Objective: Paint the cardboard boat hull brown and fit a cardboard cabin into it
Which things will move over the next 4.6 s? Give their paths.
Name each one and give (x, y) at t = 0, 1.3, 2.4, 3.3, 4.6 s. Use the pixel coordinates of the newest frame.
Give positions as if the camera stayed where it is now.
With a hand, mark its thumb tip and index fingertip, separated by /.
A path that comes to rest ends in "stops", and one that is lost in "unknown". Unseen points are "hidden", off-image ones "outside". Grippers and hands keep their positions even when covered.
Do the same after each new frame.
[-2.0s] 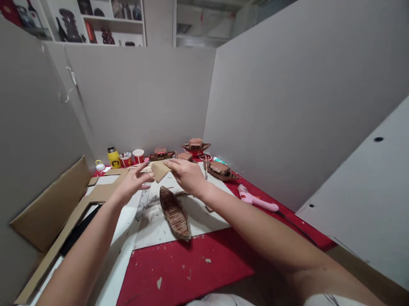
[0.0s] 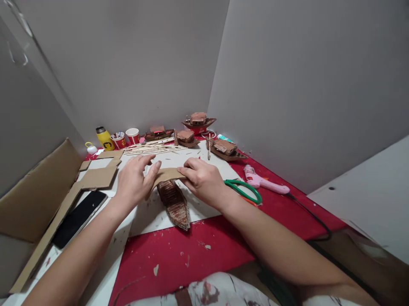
curved cardboard cabin piece: (167, 176) (168, 183) (174, 184) stops
black smartphone: (80, 218) (80, 218) (80, 218) (80, 218) (57, 260)
left hand: (161, 165)/(159, 160) (169, 196)/(172, 189) (170, 196)/(172, 189) (170, 186)/(174, 176) (94, 223)/(85, 207)
right hand: (181, 177)/(176, 173) (179, 193)/(168, 179) (182, 202)/(169, 171) (183, 204)/(177, 179) (188, 205)/(176, 177)

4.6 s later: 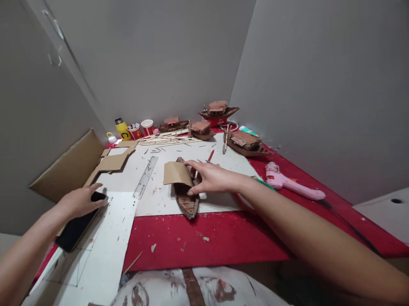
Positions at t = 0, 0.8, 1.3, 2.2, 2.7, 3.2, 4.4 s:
curved cardboard cabin piece: (178, 174) (186, 174) (203, 175) (190, 177) (184, 164) (184, 173) (190, 182)
brown cardboard boat hull: (187, 194) (187, 194) (187, 194) (187, 194) (187, 194) (187, 194) (197, 196)
black smartphone: (81, 222) (100, 191) (100, 191) hidden hidden hidden hidden
green and orange scissors: (261, 183) (261, 183) (261, 183) (240, 175) (255, 182) stops
left hand: (108, 199)/(102, 186) (184, 184)/(187, 163) (193, 178)/(198, 165) (183, 182)/(187, 168) (187, 158)/(185, 152) (181, 167)/(183, 164) (186, 172)/(182, 176)
right hand: (189, 195)/(181, 167) (197, 175)/(191, 158) (203, 155)/(201, 167) (227, 175)/(228, 160) (195, 170)/(189, 160) (193, 178)/(185, 166) (205, 184)/(194, 177)

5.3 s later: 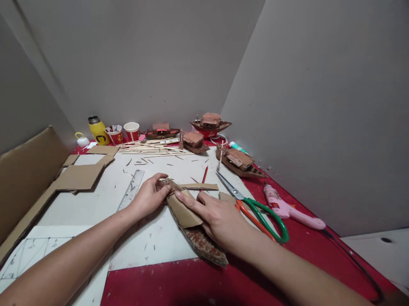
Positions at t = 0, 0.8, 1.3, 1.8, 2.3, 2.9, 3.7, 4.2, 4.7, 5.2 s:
curved cardboard cabin piece: (185, 211) (185, 217) (187, 212) (183, 218) (194, 220) (193, 219) (190, 220) (188, 219) stops
brown cardboard boat hull: (196, 229) (192, 227) (183, 217) (190, 231) (209, 239) (207, 238) (202, 238) (198, 236) stops
left hand: (171, 186)/(171, 178) (167, 194)/(172, 182) (166, 193)/(172, 182) (167, 189)/(168, 178) (189, 211)/(186, 207) (184, 211)/(188, 204) (181, 211)/(185, 198) (183, 220)/(185, 201) (186, 216)/(184, 206) (186, 210)/(181, 206)
right hand: (201, 211)/(176, 195) (200, 242)/(177, 201) (189, 221)/(176, 207) (190, 226)/(176, 202) (196, 211)/(191, 189) (200, 214)/(188, 204) (198, 212)/(189, 202) (196, 212)/(188, 202) (191, 227)/(187, 205) (190, 226)/(188, 205)

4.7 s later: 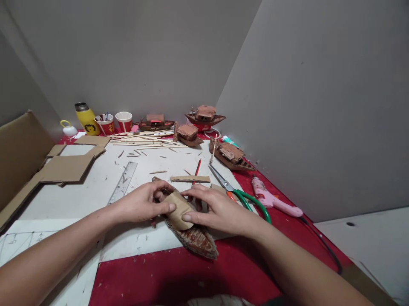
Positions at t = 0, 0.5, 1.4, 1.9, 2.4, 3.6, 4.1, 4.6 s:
curved cardboard cabin piece: (179, 211) (179, 211) (178, 213) (179, 214) (178, 212) (177, 190) (171, 201) (179, 215)
brown cardboard boat hull: (189, 228) (189, 228) (188, 230) (188, 229) (186, 228) (178, 210) (167, 214) hidden
left hand: (179, 207)/(177, 198) (179, 201)/(174, 198) (180, 202)/(169, 207) (179, 203)/(169, 209) (179, 200)/(166, 208) (160, 174)/(177, 177) (162, 175)/(175, 177) unknown
right hand: (183, 217)/(180, 196) (182, 217)/(180, 197) (184, 222)/(179, 195) (184, 226)/(177, 191) (196, 226)/(182, 187) (186, 209)/(173, 183) (194, 203)/(190, 174) (185, 197)/(185, 207)

